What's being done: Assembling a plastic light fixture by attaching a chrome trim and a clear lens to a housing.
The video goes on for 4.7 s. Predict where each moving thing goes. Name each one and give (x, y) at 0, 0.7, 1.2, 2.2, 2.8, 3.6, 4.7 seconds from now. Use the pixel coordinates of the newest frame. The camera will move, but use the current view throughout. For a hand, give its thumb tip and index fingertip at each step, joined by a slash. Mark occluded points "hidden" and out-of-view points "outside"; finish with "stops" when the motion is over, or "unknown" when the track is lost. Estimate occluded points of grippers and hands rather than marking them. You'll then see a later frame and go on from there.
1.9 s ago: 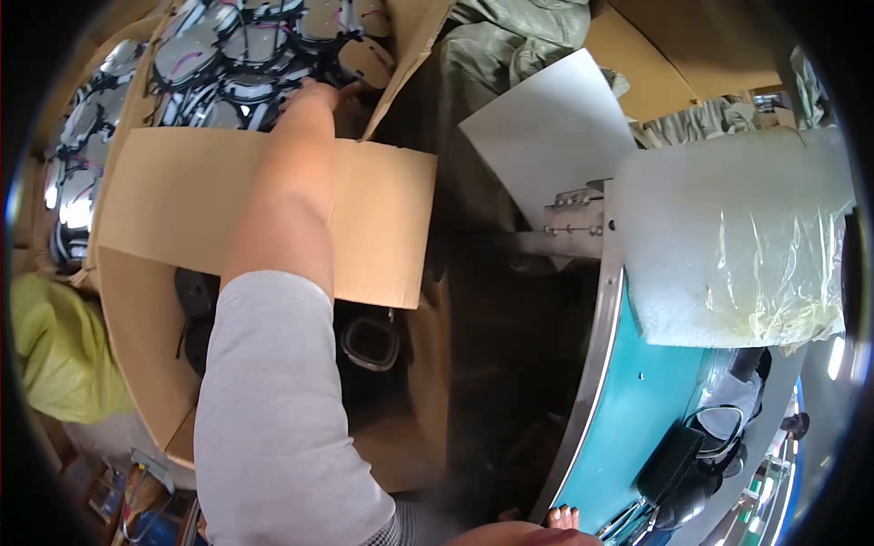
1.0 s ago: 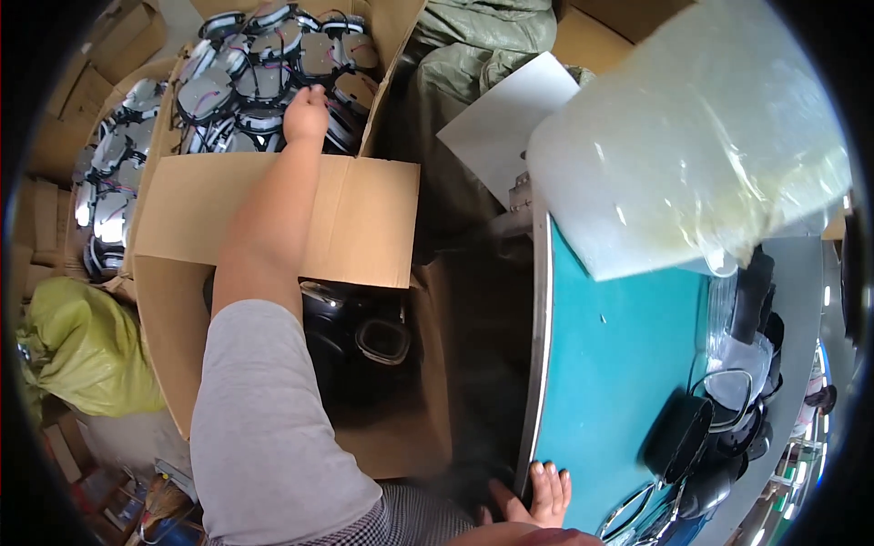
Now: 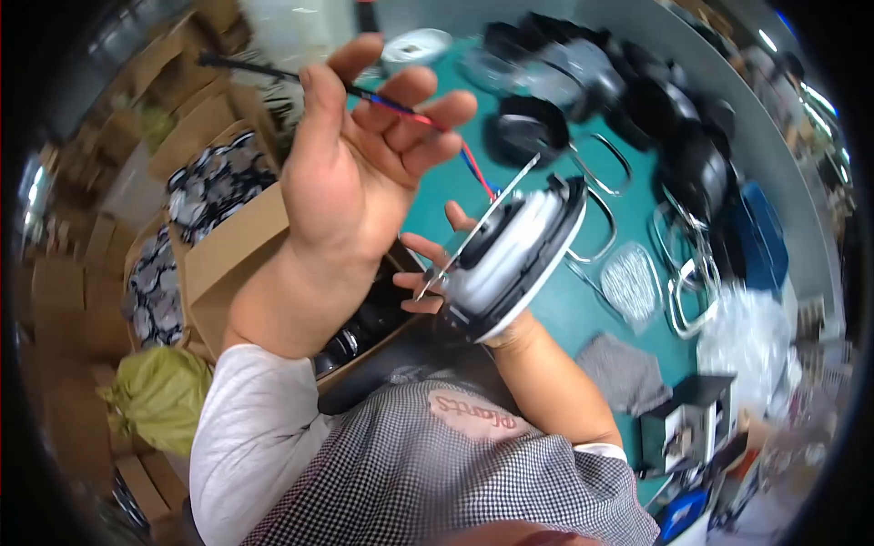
LED light module with white rim and wires: (516, 259) (648, 359) (625, 355) (566, 239) (567, 294) (593, 312) (585, 313)
black plastic housing: hidden (723, 253) (723, 253) (723, 253) (723, 253) (723, 253) (732, 232)
left hand: (282, 80)/(364, 40) (569, 272)/(546, 277) (628, 318)/(626, 307) (559, 237)/(612, 246) (554, 256)/(576, 267) (573, 280)/(581, 278) (568, 282)/(577, 277)
right hand: (506, 242)/(443, 208) (694, 351)/(679, 333) (694, 351)/(683, 325) (612, 370)/(611, 358) (659, 304)/(667, 290) (616, 145)/(622, 134) (736, 241)/(738, 245)

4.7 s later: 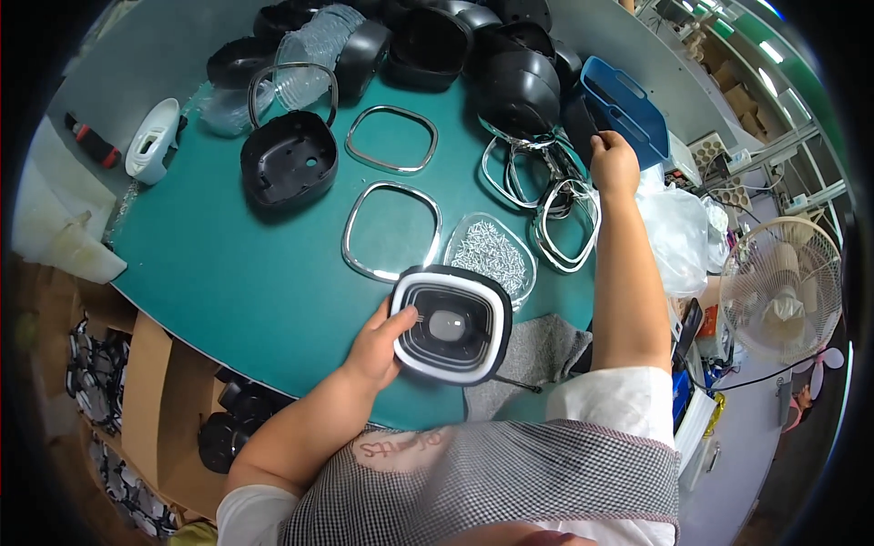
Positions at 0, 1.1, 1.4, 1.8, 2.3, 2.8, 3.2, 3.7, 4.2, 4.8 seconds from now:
LED light module with white rim and wires: (449, 325) (348, 385) (345, 532) (344, 396) (355, 395) (365, 438) (440, 371) (542, 407) (540, 433) (534, 430)
black plastic housing: (584, 126) (509, 325) (518, 316) (515, 314) (509, 321) (525, 316) (542, 318) (540, 321) (534, 349) (527, 354)
left hand: (411, 309)/(421, 287) (325, 345)/(402, 315) (356, 466)/(437, 377) (338, 406)/(393, 335) (342, 403)/(397, 322) (356, 442)/(435, 345) (357, 391)/(389, 295) (521, 408)/(491, 369) (528, 430)/(490, 406) (521, 425)/(480, 404)
right hand: (595, 135)/(599, 136) (549, 342)/(575, 310) (555, 347)/(570, 310) (554, 357)/(573, 317) (550, 368)/(572, 320) (565, 366)/(575, 324) (565, 374)/(585, 321) (565, 402)/(604, 337) (552, 433)/(603, 364) (564, 460)/(599, 363)

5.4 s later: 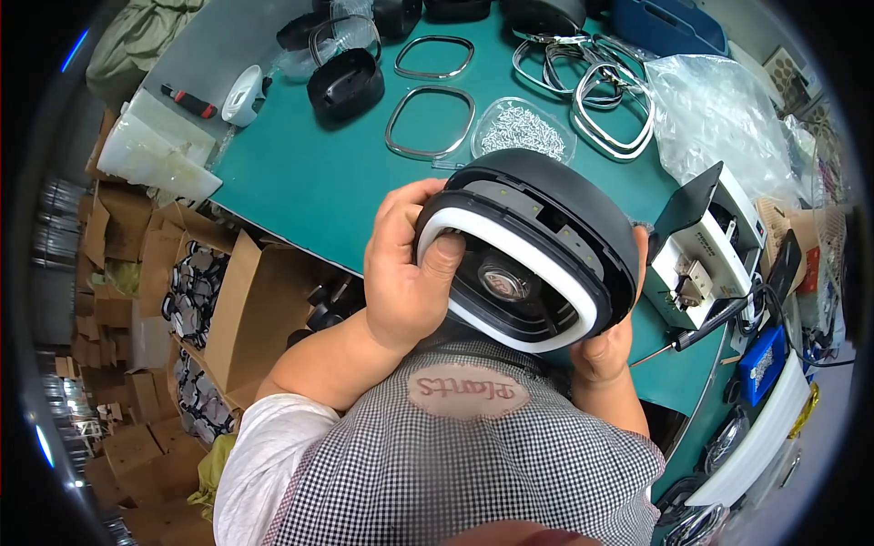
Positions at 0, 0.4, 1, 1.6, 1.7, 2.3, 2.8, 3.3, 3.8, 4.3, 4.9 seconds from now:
LED light module with white rim and wires: (512, 270) (511, 271) (543, 254) (553, 245) (550, 250) (554, 266) (530, 216) (516, 213) (504, 220) (510, 225) (495, 206)
black plastic housing: (544, 218) (534, 227) (544, 246) (553, 245) (550, 248) (543, 228) (522, 203) (515, 220) (502, 224) (502, 225) (481, 209)
stack of clear plastic lenses: (350, 23) (350, 23) (350, 23) (350, 23) (350, 23) (350, 23) (350, 23) (350, 23) (350, 23) (350, 23) (315, 26)
left hand: (466, 237)/(451, 215) (466, 236)/(449, 212) (512, 277)/(482, 174) (517, 263)/(499, 177) (511, 257)/(502, 188) (499, 335)/(437, 161) (500, 247)/(457, 155) (468, 217)/(473, 179) (472, 233)/(472, 176) (485, 237)/(487, 181) (484, 232)/(481, 179)
right hand: (599, 350)/(628, 225) (540, 387)/(630, 233) (598, 285)/(580, 230) (583, 280)/(606, 221) (582, 280)/(605, 220) (505, 375)/(517, 318) (495, 308)/(550, 206) (505, 286)/(513, 242) (502, 75)/(509, 64) (455, 84)/(451, 72) (362, 5)/outside

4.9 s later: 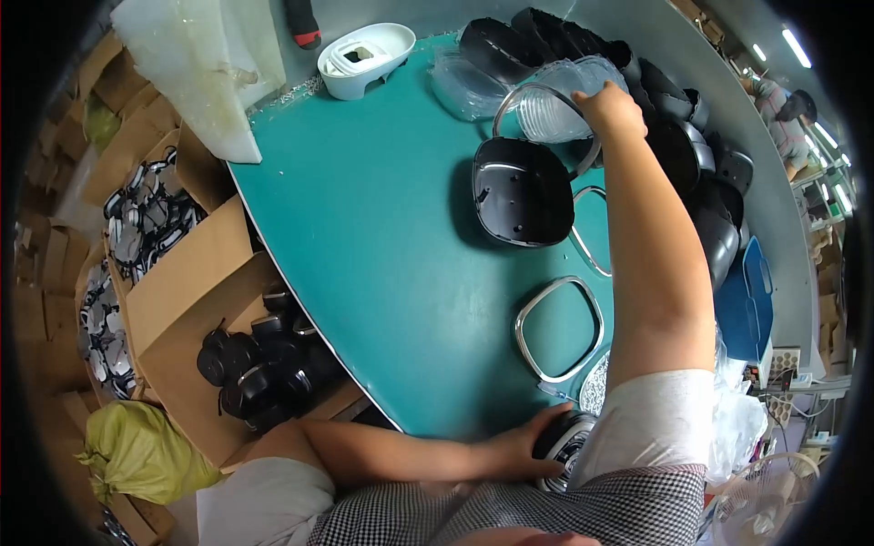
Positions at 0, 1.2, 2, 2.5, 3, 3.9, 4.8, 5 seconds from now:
LED light module with white rim and wires: (574, 448) (577, 464) (571, 467) (566, 456) (567, 491) (571, 480) (565, 498) (570, 507)
black plastic housing: (560, 440) (574, 462) (568, 469) (562, 459) (563, 492) (567, 478) (568, 494) (576, 501)
clear plastic lens: hidden hidden (652, 329) (638, 466) (592, 476) (582, 485) (567, 498) (570, 507)
stack of clear plastic lenses: (568, 101) (638, 346) (625, 349) stops
left hand: (558, 470)/(567, 401) (556, 470)/(572, 403) (554, 471)/(574, 403) (549, 461)/(562, 399) (553, 496)/(575, 431) (564, 464)/(561, 419) (550, 507)/(561, 439) (555, 516)/(569, 445)
right hand: (584, 91)/(610, 82) (651, 390)/(655, 383) (634, 354)/(675, 315) (585, 499)/(671, 454) (593, 522)/(615, 485) (612, 513)/(610, 489) (609, 524)/(611, 465) (606, 530)/(617, 472)

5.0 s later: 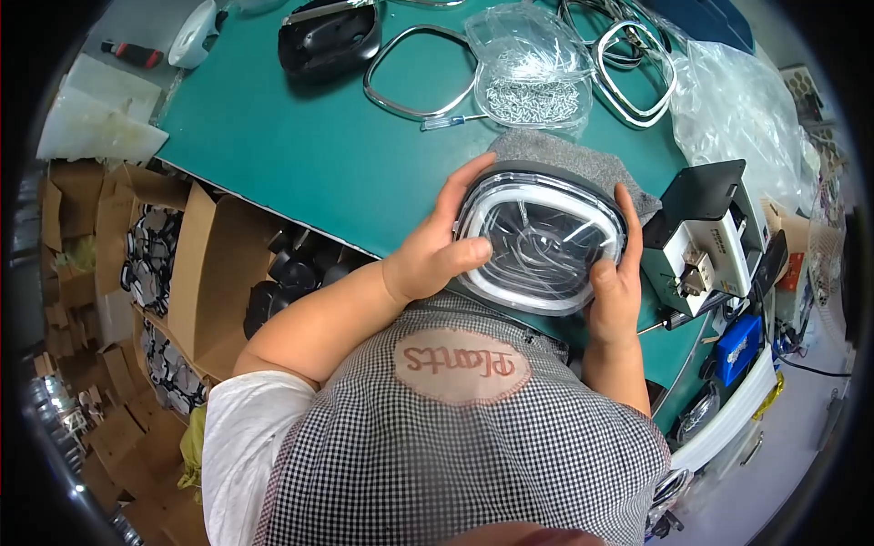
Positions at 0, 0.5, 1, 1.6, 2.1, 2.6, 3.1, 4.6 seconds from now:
black plastic housing: (541, 229) (544, 233) (536, 240) (529, 245) (531, 245) (533, 245) (531, 245) (524, 239)
clear plastic lens: (538, 242) (539, 250) (535, 245) (529, 249) (530, 251) (529, 257) (527, 254) (444, 198)
left hand: (486, 243)/(490, 160) (484, 194)/(498, 165) (506, 215)/(509, 164) (480, 191)/(497, 172) (482, 189)/(502, 167) (511, 193)/(519, 175) (514, 187)/(517, 171) (418, 134)/(406, 132)
right hand: (614, 263)/(609, 189) (606, 281)/(623, 198) (609, 247)/(604, 191) (567, 286)/(587, 193) (587, 271)/(588, 196) (574, 297)/(600, 207) (574, 288)/(594, 205) (584, 245)/(579, 194)

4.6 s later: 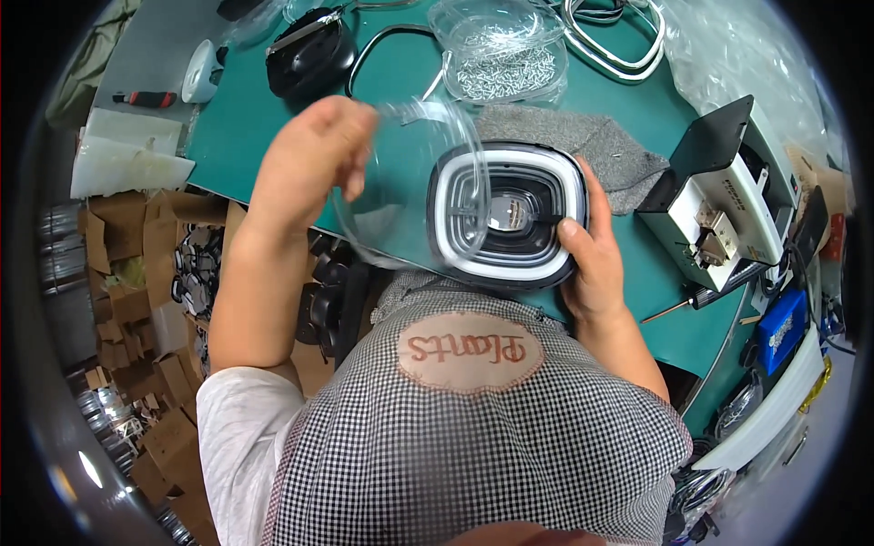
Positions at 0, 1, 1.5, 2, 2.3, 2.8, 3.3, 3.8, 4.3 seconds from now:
LED light module with white rim and wires: (509, 213) (509, 219) (515, 215) (514, 213) (505, 214) (486, 201) (491, 205) (494, 205) (507, 202)
black plastic housing: (509, 216) (512, 222) (517, 219) (517, 217) (506, 217) (491, 205) (493, 208) (495, 209) (508, 194)
clear plastic lens: (410, 184) (501, 219) (514, 214) (513, 211) (505, 212) (486, 199) (491, 204) (494, 203) (507, 202)
left hand: (370, 130)/(366, 130) (440, 211)/(439, 232) (459, 219)/(427, 186) (483, 282)/(532, 157) (473, 278)/(523, 151) (450, 272)/(488, 136) (456, 272)/(498, 151) (461, 271)/(503, 150) (462, 204)/(440, 120)
right hand: (568, 215)/(570, 162) (546, 244)/(567, 162) (556, 247)/(582, 167) (600, 231)/(582, 164) (595, 214)/(569, 164) (572, 227)/(563, 165) (559, 227)/(556, 167) (531, 240)/(558, 161) (538, 259)/(612, 161)

